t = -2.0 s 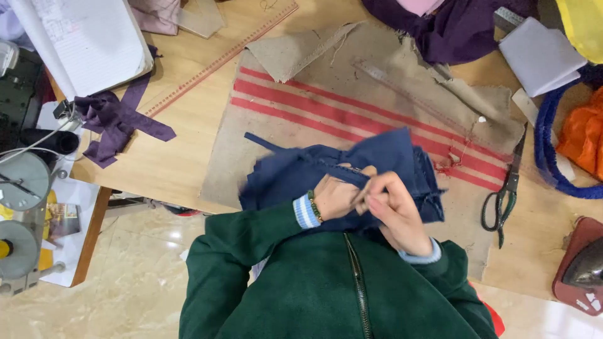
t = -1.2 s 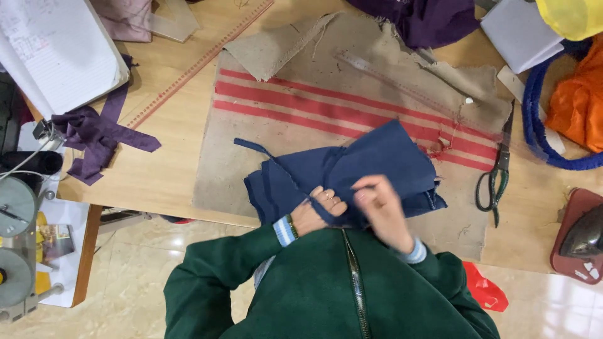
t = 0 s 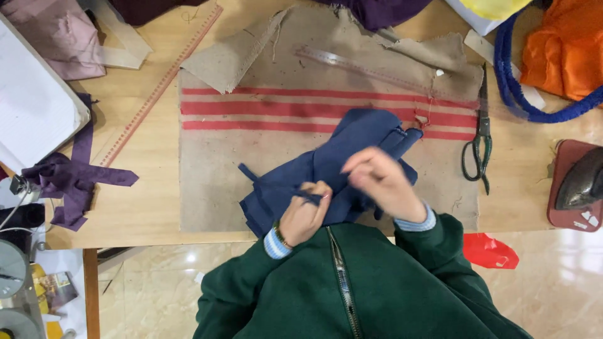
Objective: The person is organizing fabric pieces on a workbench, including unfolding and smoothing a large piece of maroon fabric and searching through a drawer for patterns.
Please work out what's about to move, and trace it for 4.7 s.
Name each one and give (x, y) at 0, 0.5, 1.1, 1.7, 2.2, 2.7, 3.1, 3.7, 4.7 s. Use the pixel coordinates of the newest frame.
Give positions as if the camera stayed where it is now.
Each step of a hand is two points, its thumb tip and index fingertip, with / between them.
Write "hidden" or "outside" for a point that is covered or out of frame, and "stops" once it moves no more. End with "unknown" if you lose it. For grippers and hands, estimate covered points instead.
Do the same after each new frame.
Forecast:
navy blue fabric bundle: (330, 174) (332, 162) (343, 173) (362, 179) (369, 183) (366, 189) (345, 180) (332, 190) (346, 171)
narrow navy fabric strip: (306, 196) (297, 195) (353, 192) (363, 178) (359, 175) (351, 182) (346, 172) (335, 176) (347, 167)
left hand: (329, 196)/(328, 201) (353, 200)/(356, 189) (361, 178)/(372, 180) (361, 189)/(366, 195) (362, 181)/(334, 170) (328, 178)/(308, 165) (319, 155)/(303, 173) (340, 181)/(317, 189) (349, 159)/(341, 153)
right hand: (354, 169)/(349, 158) (307, 192)/(287, 178) (372, 217)/(366, 216) (379, 184)/(367, 166) (373, 180)/(371, 183) (424, 193)/(424, 209) (415, 196)/(411, 205) (332, 143)/(329, 123) (348, 177)/(353, 171)

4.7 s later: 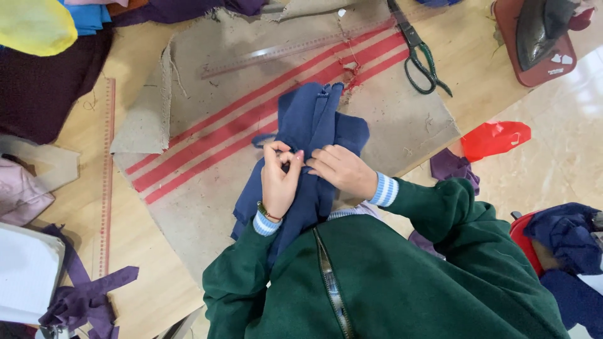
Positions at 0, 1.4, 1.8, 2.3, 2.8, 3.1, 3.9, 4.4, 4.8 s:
navy blue fabric bundle: (301, 165) (306, 173) (324, 175) (496, 202) outside outside outside outside outside
narrow navy fabric strip: (301, 160) (305, 156) (314, 155) (446, 178) outside outside hidden hidden hidden
left hand: (298, 152)/(288, 151) (268, 168)/(259, 154) (290, 175)/(276, 148) (431, 222)/(443, 167) (535, 298)/(561, 267) (517, 274)/(532, 255) (516, 273)/(527, 262) (520, 272)/(530, 262) (520, 271)/(523, 261)
right hand: (307, 169)/(308, 161) (356, 134)/(357, 115) (331, 177)/(332, 164) (432, 205)/(419, 201) (592, 285)/(564, 288) outside outside outside outside

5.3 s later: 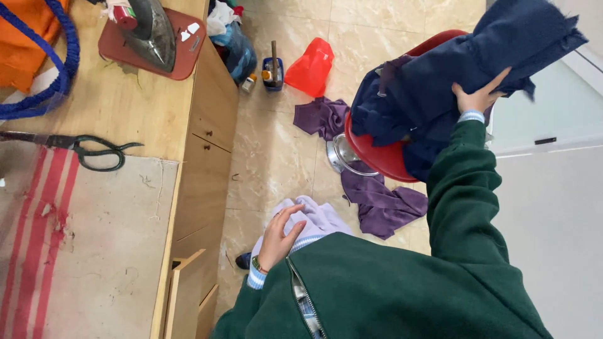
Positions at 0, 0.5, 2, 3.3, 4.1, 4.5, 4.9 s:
navy blue fabric bundle: (481, 61) (478, 59) (350, 125) stops
large dark-handled scissors: (74, 145) (74, 145) (74, 145) (74, 145) (29, 128) (105, 117) (94, 96)
clear plastic ruler: outside outside outside outside (44, 149) (69, 109) (73, 98)
small white chalk piece: (5, 178) (5, 178) (5, 178) (196, 27) (191, 33) stops
left hand: (304, 222)/(304, 207) (303, 223)/(304, 208) outside outside outside outside outside
right hand: (453, 80)/(513, 67) (460, 94)/(514, 80) (39, 164)/(40, 159) (201, 28)/(204, 25) (14, 175)/(27, 152) (84, 134)/(73, 110) (64, 120)/(47, 104)

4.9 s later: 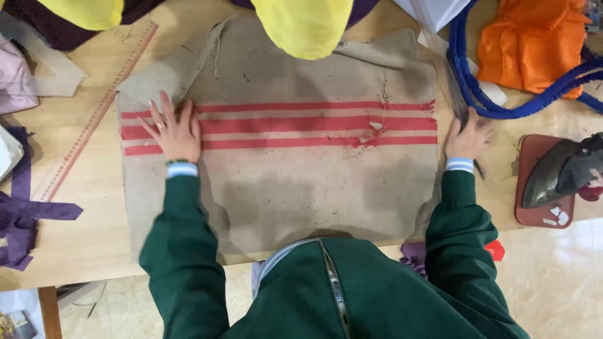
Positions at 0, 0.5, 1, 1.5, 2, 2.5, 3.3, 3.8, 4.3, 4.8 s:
beige cloth mat with red stripes: (278, 141) (275, 144) (272, 145) (282, 182) (287, 188) (288, 179) (285, 175) (286, 170) (292, 183) (217, 185)
large dark-handled scissors: (460, 113) (471, 121) stops
clear plastic ruler: (454, 94) (470, 126) stops
small white paper scrap: hidden hidden hidden (255, 209) (255, 209) (255, 209) (408, 180) (476, 200) stops
left hand: (195, 115)/(191, 99) (186, 90)/(177, 51) (140, 77)/(133, 72) (135, 223)/(145, 227) (145, 244)/(148, 253) (136, 267)/(136, 256) (151, 234)/(116, 226) (155, 223)/(135, 224) (158, 222)/(135, 219) (153, 219)/(140, 219)
right hand: (455, 117)/(472, 106) (369, 76)/(376, 48) (359, 56)/(351, 35) (379, 206)/(367, 191) (446, 203)/(440, 201) (399, 202)/(396, 198) (411, 186)/(413, 188) (469, 205)/(485, 199) (412, 188)/(422, 177) (126, 265)/(141, 218)

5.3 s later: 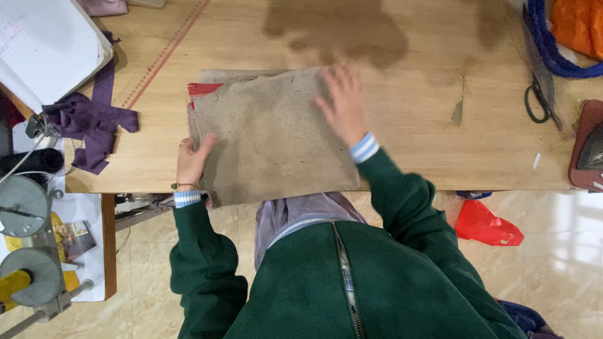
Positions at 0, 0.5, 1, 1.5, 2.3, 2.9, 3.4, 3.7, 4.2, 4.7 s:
beige cloth mat with red stripes: (273, 137) (289, 125) (302, 135) (286, 147) (185, 298) (166, 303) (166, 292) (150, 289) (270, 236) (327, 210)
wide wooden drawer: hidden hidden hidden hidden (246, 191) (246, 191) (249, 188) (242, 215) (243, 236) (243, 236)
left hand: (213, 139)/(202, 143) (227, 116)/(205, 113) (247, 137)/(235, 138) (234, 162)/(273, 145) (180, 323)/(184, 303) (158, 327)/(165, 311) (161, 323)/(158, 308) (142, 320)/(150, 299) (257, 284)/(263, 277) (274, 265)/(273, 239)
right hand: (314, 95)/(319, 68) (345, 65)/(357, 68) (362, 144)/(382, 135) (271, 211)/(263, 178) (302, 215)/(293, 203) (272, 229)/(262, 219) (253, 211)/(252, 199) (242, 261)/(248, 241) (300, 238)/(307, 228) (345, 218)/(378, 209)

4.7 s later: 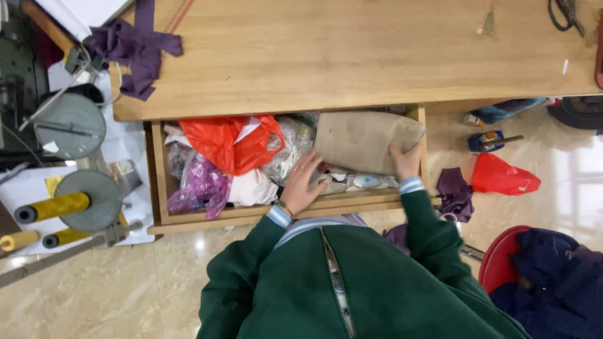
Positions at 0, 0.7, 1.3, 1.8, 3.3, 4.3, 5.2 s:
beige cloth mat with red stripes: (366, 141) (368, 130) hidden hidden hidden hidden (361, 125)
wide wooden drawer: (287, 169) (287, 169) (283, 143) (317, 104) hidden (311, 112) (291, 141)
white curved pattern strip: hidden hidden hidden outside (394, 11) (401, 106) hidden
left hand: (327, 183)/(324, 157) (315, 170)/(322, 149) (313, 132)/(308, 122) (376, 77)/(371, 55) (373, 96)/(367, 80) (303, 131)/(298, 118) (308, 177)/(302, 164)
right hand: (385, 145)/(417, 133) (329, 131)/(338, 117) (409, 79)/(403, 69) outside (377, 59)/(371, 27) (407, 100)/(395, 96) (359, 147)/(352, 143)

